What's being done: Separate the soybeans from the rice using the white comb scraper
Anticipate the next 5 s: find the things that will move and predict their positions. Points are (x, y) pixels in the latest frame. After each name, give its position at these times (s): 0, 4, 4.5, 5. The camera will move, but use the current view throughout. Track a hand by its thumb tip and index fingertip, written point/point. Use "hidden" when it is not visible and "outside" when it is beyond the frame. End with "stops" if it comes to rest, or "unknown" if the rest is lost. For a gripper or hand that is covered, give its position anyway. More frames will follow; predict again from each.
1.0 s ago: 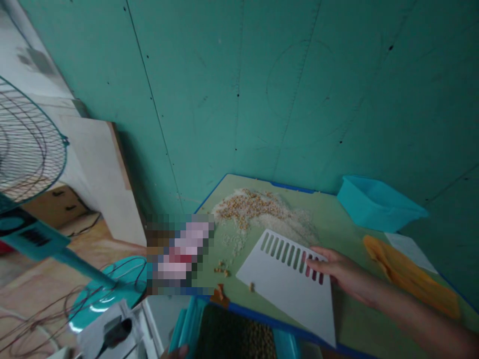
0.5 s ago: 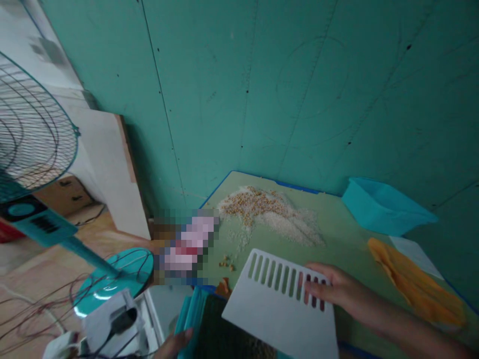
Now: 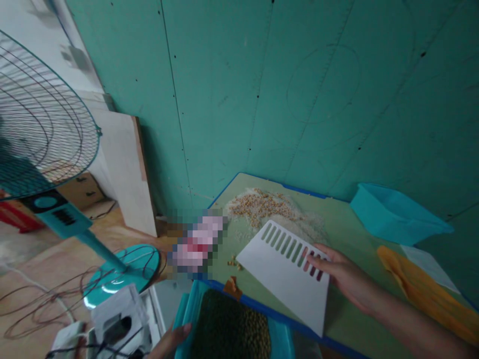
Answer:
white slotted comb scraper: (288, 272) (283, 267) (280, 271) (268, 273)
teal container of beans: (234, 327) hidden hidden (223, 331)
right hand: (304, 254)/(301, 258) (296, 247)/(295, 252) (293, 252)/(292, 256) (281, 252)/(280, 256)

